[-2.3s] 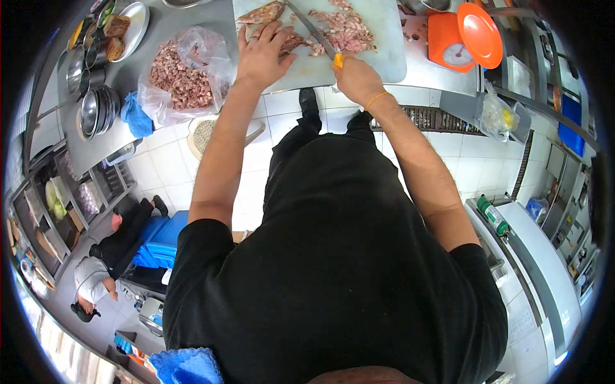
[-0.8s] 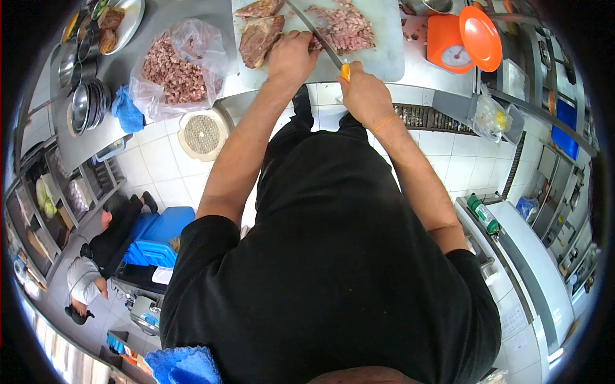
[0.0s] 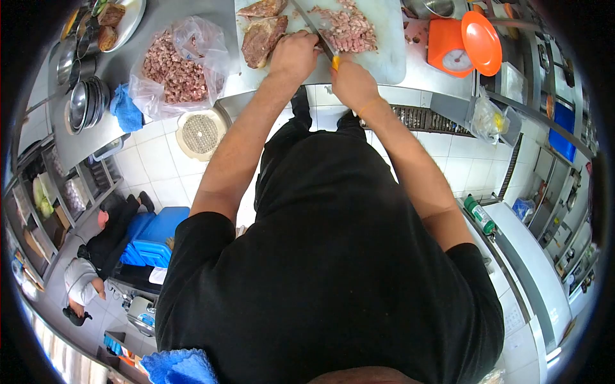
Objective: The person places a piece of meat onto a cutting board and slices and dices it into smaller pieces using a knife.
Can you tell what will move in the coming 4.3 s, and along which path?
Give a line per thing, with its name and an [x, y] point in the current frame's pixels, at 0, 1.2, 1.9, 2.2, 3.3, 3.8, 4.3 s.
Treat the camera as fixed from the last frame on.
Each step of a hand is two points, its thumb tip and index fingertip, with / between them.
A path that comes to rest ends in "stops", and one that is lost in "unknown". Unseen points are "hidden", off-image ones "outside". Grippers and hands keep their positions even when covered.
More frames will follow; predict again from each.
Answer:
yellow-handled knife: [318, 36] [309, 28] [306, 29] [305, 28] [337, 30] [392, 80] [368, 73]
pile of diced meat: [350, 30] [350, 30] [350, 30] [350, 30] [352, 30] [355, 30] [354, 18]
white paper towel: hidden hidden [320, 90] [321, 89] [346, 83] [387, 147] [370, 130]
left hand: [315, 52]/[314, 42] [305, 53]/[309, 45] [301, 56]/[306, 47] [299, 57]/[304, 46] [314, 58]/[315, 43] [365, 43]/[339, 12] [374, 39]/[370, 27]
right hand: [335, 71]/[345, 66] [323, 65]/[333, 61] [317, 67]/[330, 63] [317, 64]/[328, 60] [348, 65]/[358, 62] [386, 118]/[387, 129] [364, 101]/[367, 111]

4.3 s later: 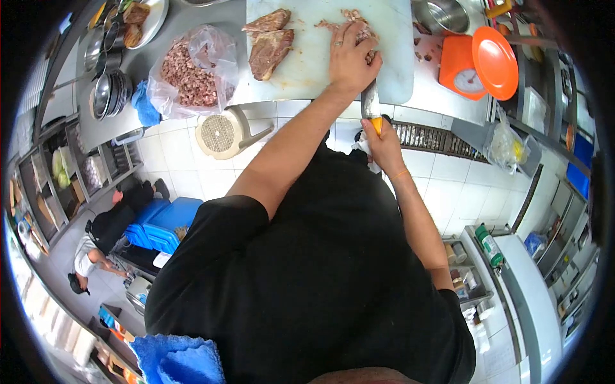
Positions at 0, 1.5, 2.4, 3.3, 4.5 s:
yellow-handled knife: [370, 91] [212, 91] [227, 65] [404, 34] [346, 12]
large slab of cooked meat: [270, 53] [270, 53] [270, 53] [270, 53] [281, 43]
pile of diced meat: [360, 34] [167, 68] hidden hidden hidden
white paper towel: [367, 150] [253, 127] [271, 117] hidden hidden
left hand: [379, 56]/[375, 43] [181, 57]/[177, 54] [188, 65]/[173, 58] [197, 58]/[183, 49] [282, 59]/[261, 23]
right hand: [363, 120]/[367, 131] [226, 110]/[244, 109] [249, 95]/[266, 98] [415, 78]/[430, 77] [394, 37]/[396, 30]

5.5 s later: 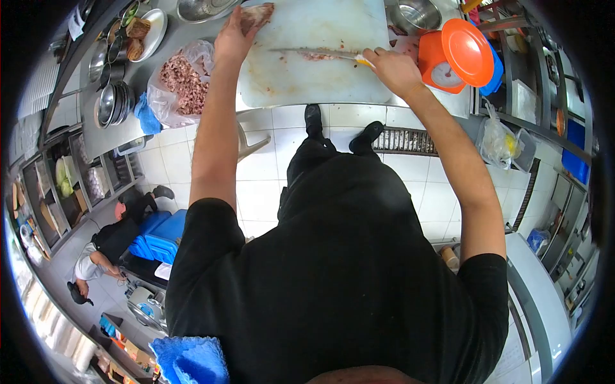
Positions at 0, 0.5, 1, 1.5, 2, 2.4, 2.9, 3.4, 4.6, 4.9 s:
yellow-handled knife: [327, 54] [386, 61] [341, 74] [319, 90] [300, 95] [209, 100] [321, 49] [353, 49] [362, 51] [363, 52]
large slab of cooked meat: [255, 17] [235, 33] [235, 33] [235, 33] [235, 33] [235, 33] [235, 33] [235, 33] [267, 22] [279, 27]
small heap of meat scraps: [322, 55] [326, 57] [317, 57] [302, 63] hidden hidden hidden hidden hidden hidden
white paper towel: hidden hidden [352, 131] [329, 134] [310, 142] [239, 131] [351, 120] [373, 108] hidden hidden
left hand: [256, 28]/[239, 7] [267, 39]/[253, 26] [289, 47]/[288, 34] [309, 53]/[293, 37] [281, 52]/[281, 39] [170, 67]/[165, 58] [202, 52]/[190, 44] [297, 26]/[296, 20] [259, 33]/[249, 23] [272, 39]/[266, 29]
right hand: [377, 65]/[372, 55] [399, 102]/[409, 104] [349, 111]/[358, 112] [322, 113]/[336, 115] [300, 115]/[311, 118] [223, 118]/[241, 112] [335, 90]/[347, 95] [367, 90]/[376, 94] [380, 89]/[391, 91] [381, 90]/[392, 94]

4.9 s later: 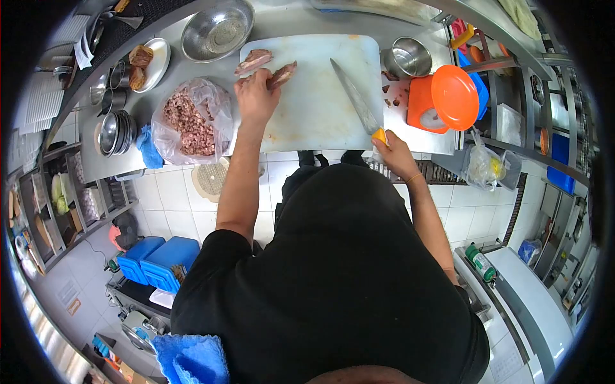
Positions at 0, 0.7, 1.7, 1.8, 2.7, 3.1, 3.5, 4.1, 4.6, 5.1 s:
yellow-handled knife: [358, 102] [386, 93] [343, 116] [339, 119] [334, 119] [340, 127] [324, 115] [316, 110] [317, 110] [340, 123]
large slab of cooked meat: [282, 76] [331, 63] stops
narrow piece of cooked meat: [254, 61] [243, 67] [305, 107] stops
left hand: [276, 88]/[270, 78] [280, 60]/[279, 43] [301, 124]/[296, 108] [301, 123]/[296, 107] [307, 113]/[294, 100] stops
right hand: [374, 140]/[384, 141] [391, 133]/[396, 137] [372, 148]/[381, 140] [371, 150]/[379, 142] [366, 150]/[375, 145] [376, 158]/[382, 155] [364, 143]/[366, 139] [357, 135]/[358, 132] [353, 135]/[358, 131] [373, 147]/[379, 143]

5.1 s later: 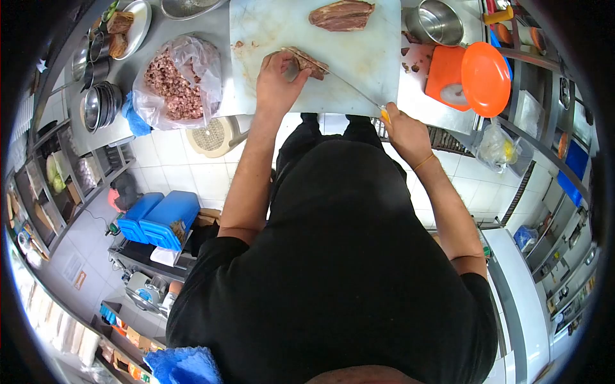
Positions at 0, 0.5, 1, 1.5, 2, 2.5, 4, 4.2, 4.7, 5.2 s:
yellow-handled knife: [348, 85] [344, 86] [339, 87] [330, 81] [334, 82] [333, 79] [343, 86] [344, 87] [345, 92] [345, 92]
right hand: [384, 117]/[391, 113] [382, 125]/[393, 118] [376, 123]/[388, 117] [374, 116]/[378, 112] [374, 118]/[382, 114] [369, 113]/[379, 108] [382, 124]/[393, 116] [383, 125]/[394, 116] [382, 130]/[393, 121] [382, 133]/[396, 124]

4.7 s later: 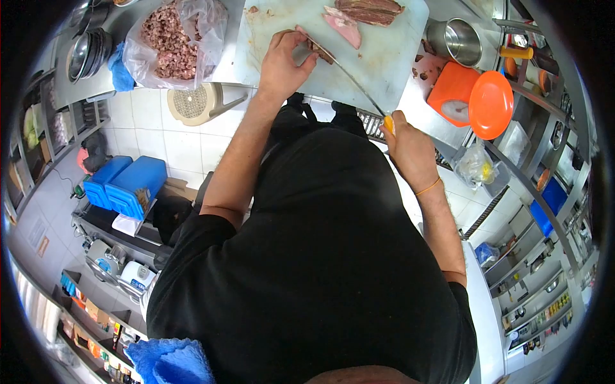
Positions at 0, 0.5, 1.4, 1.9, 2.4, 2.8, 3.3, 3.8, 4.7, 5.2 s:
yellow-handled knife: [355, 82] [355, 82] [355, 82] [348, 74] [340, 61] [329, 51] [325, 49] [306, 30] [347, 80] [331, 77]
right hand: [384, 128]/[396, 122] [384, 131]/[398, 125] [384, 131]/[398, 126] [377, 120]/[391, 115] [371, 103]/[383, 97] [355, 94]/[370, 87] [351, 90]/[366, 83] [330, 73]/[345, 68] [369, 122]/[383, 119] [347, 116]/[361, 112]

